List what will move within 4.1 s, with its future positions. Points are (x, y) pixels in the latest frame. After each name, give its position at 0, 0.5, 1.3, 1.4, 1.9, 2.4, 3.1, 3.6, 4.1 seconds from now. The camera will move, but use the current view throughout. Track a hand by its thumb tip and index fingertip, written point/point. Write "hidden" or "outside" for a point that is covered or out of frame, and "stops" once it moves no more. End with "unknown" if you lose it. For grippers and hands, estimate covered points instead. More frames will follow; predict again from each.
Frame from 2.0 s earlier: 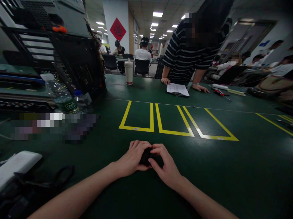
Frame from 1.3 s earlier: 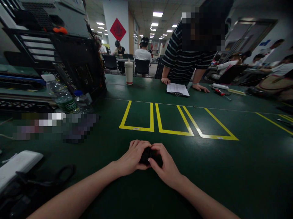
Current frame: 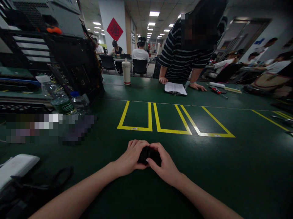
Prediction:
right hand: (149, 160)/(148, 149) (150, 159)/(148, 153) (150, 159)/(149, 151) (150, 160)/(148, 150) (150, 160)/(149, 150) (150, 160)/(149, 156) (150, 161)/(149, 152) stops

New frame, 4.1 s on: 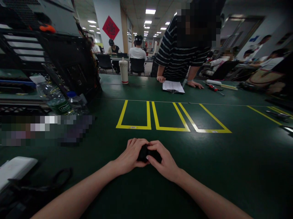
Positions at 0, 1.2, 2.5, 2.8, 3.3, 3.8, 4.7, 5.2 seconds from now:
right hand: (150, 157)/(147, 150) (149, 158)/(148, 150) (150, 154)/(150, 146) (146, 156)/(145, 147) (148, 151)/(146, 148) (148, 151)/(145, 147) (148, 154)/(147, 149) (148, 154)/(147, 149)

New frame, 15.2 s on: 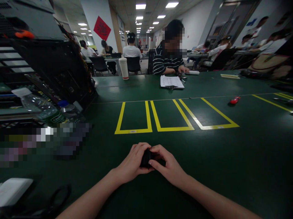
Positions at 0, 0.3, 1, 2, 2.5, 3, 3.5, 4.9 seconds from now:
small black device: (146, 158) (147, 158) (145, 149) stops
left hand: (151, 169)/(153, 148) (150, 168)/(153, 148) (150, 159)/(151, 141) stops
right hand: (151, 162)/(148, 155) (151, 162)/(148, 154) (149, 150)/(147, 144) stops

